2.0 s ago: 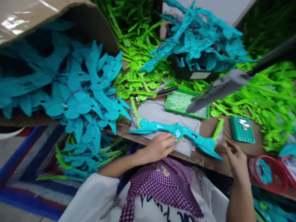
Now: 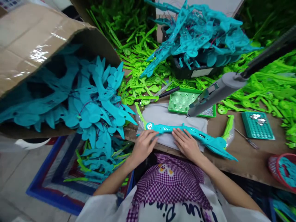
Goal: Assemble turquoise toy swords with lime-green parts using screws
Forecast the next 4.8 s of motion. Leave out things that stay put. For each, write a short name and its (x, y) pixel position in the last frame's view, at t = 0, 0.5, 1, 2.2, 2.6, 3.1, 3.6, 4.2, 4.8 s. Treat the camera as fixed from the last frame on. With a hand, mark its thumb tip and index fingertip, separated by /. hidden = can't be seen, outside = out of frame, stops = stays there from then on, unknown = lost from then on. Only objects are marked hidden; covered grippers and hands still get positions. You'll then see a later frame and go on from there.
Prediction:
turquoise toy sword with lime-green arms: (183, 131) (186, 131) (188, 131) (202, 132) (201, 133) (201, 133) (188, 132) (187, 132) (185, 133)
grey electric screwdriver: (216, 94) (216, 94) (216, 94) (216, 94) (216, 94) (216, 94) (216, 94) (216, 94) (215, 73)
small turquoise cover piece: hidden hidden hidden outside (245, 128) (220, 120) (201, 132) (199, 131) hidden
left hand: (156, 138)/(159, 132) (174, 132)/(177, 126) (177, 132)/(176, 125) (190, 140)/(196, 130) (244, 130)/(245, 129) (213, 128)/(212, 119) (175, 132)/(177, 126) stops
right hand: (178, 142)/(171, 135) (266, 131)/(263, 130) (274, 157)/(266, 155) (286, 150)/(288, 150) (252, 130)/(250, 127) (224, 121)/(219, 120) (203, 133)/(200, 134) (201, 135)/(198, 131) (202, 83)/(207, 76)

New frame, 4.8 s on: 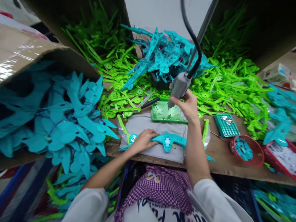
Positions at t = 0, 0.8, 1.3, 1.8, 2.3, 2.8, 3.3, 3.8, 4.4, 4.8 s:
grey electric screwdriver: (179, 88) (188, 100) (189, 101) (197, 101) (208, 127) (210, 129) (216, 128) (214, 131) (209, 129) (203, 128)
left hand: (158, 143)/(161, 135) (158, 143)/(161, 135) (158, 143)/(161, 135) (158, 143)/(161, 135) (158, 143)/(161, 135) (158, 143)/(161, 133) (178, 141)/(178, 139) (179, 141)/(177, 140) (181, 141)/(179, 138) (178, 145)/(180, 136)
right hand: (172, 96)/(175, 90) (180, 100)/(177, 101) (180, 100)/(176, 102) (189, 102)/(183, 101) (195, 133)/(186, 125) (196, 135)/(187, 126) (204, 135)/(190, 125) (203, 138)/(187, 124) (198, 137)/(187, 128) (195, 135)/(186, 128)

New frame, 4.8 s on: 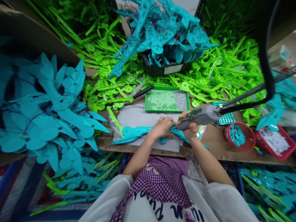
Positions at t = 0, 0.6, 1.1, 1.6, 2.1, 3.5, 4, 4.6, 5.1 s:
grey electric screwdriver: (200, 117) (193, 112) (184, 85) (183, 87) (187, 87) (199, 116) (230, 117) (190, 117) (198, 122)
left hand: (174, 136)/(175, 126) (176, 137)/(176, 127) (178, 136)/(178, 128) (177, 136)/(178, 127) (178, 137)/(179, 127) (178, 137)/(177, 128) (179, 137)/(180, 128) (117, 139)/(117, 135) (129, 136)/(131, 138)
right hand: (192, 125)/(181, 118) (186, 118)/(179, 113) (177, 88)/(172, 90) (177, 88)/(171, 90) (179, 88)/(173, 89) (188, 125)/(182, 121) (215, 116)/(196, 108) (181, 123)/(174, 113) (190, 129)/(180, 118)

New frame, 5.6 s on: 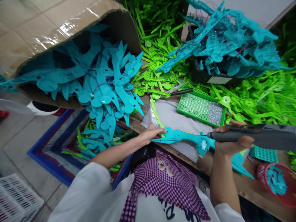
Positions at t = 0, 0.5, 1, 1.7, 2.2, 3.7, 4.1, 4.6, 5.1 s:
turquoise toy sword with lime-green arms: (203, 144) (202, 141) (202, 138) (202, 138) (201, 138) (201, 139) (200, 139) (200, 137) (200, 136)
grey electric screwdriver: (238, 113) (230, 92) (220, 94) (224, 92) (223, 91) hidden (239, 96) (233, 99) (233, 99)
left hand: (168, 132)/(166, 129) (168, 127)/(167, 125) (168, 126)/(167, 125) (168, 125)/(166, 123) (168, 125)/(166, 124) (169, 125)/(167, 121) (159, 135)/(157, 128) (158, 136)/(160, 133) (159, 134)/(158, 131)

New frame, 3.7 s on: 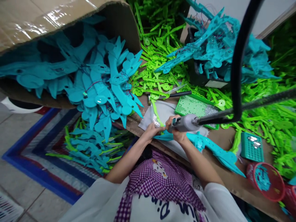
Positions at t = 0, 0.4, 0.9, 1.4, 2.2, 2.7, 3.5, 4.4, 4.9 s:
grey electric screwdriver: hidden (238, 102) (231, 105) (231, 105) (240, 107) (198, 128) hidden (227, 98) (221, 101)
left hand: (168, 128)/(166, 123) (157, 137)/(155, 130) (157, 138)/(158, 136) (157, 137)/(156, 134) (155, 138)/(154, 134) stops

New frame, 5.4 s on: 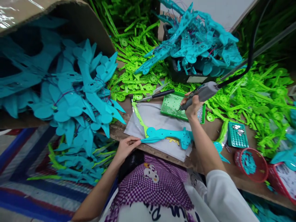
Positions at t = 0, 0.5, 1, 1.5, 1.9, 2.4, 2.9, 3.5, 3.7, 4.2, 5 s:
grey electric screwdriver: (201, 95) (200, 95) (198, 125) (184, 128) (178, 125) (206, 105) (193, 90) (196, 90) (226, 102) (204, 125) (188, 86)
left hand: (141, 142)/(140, 140) (142, 142)/(140, 140) (141, 142)/(140, 140) (141, 146)/(140, 145) (140, 143)/(140, 143) (138, 148)/(137, 143) (160, 141)/(163, 132) (167, 138)/(169, 132) stops
right hand: (195, 94)/(187, 96) (195, 94)/(187, 96) (192, 136)/(175, 125) (174, 139)/(164, 129) (167, 137)/(162, 130) (199, 113)/(185, 108) (186, 90)/(180, 93) (190, 89)/(182, 92) (211, 101)/(194, 100) (196, 133)/(179, 123) (182, 86)/(176, 90)

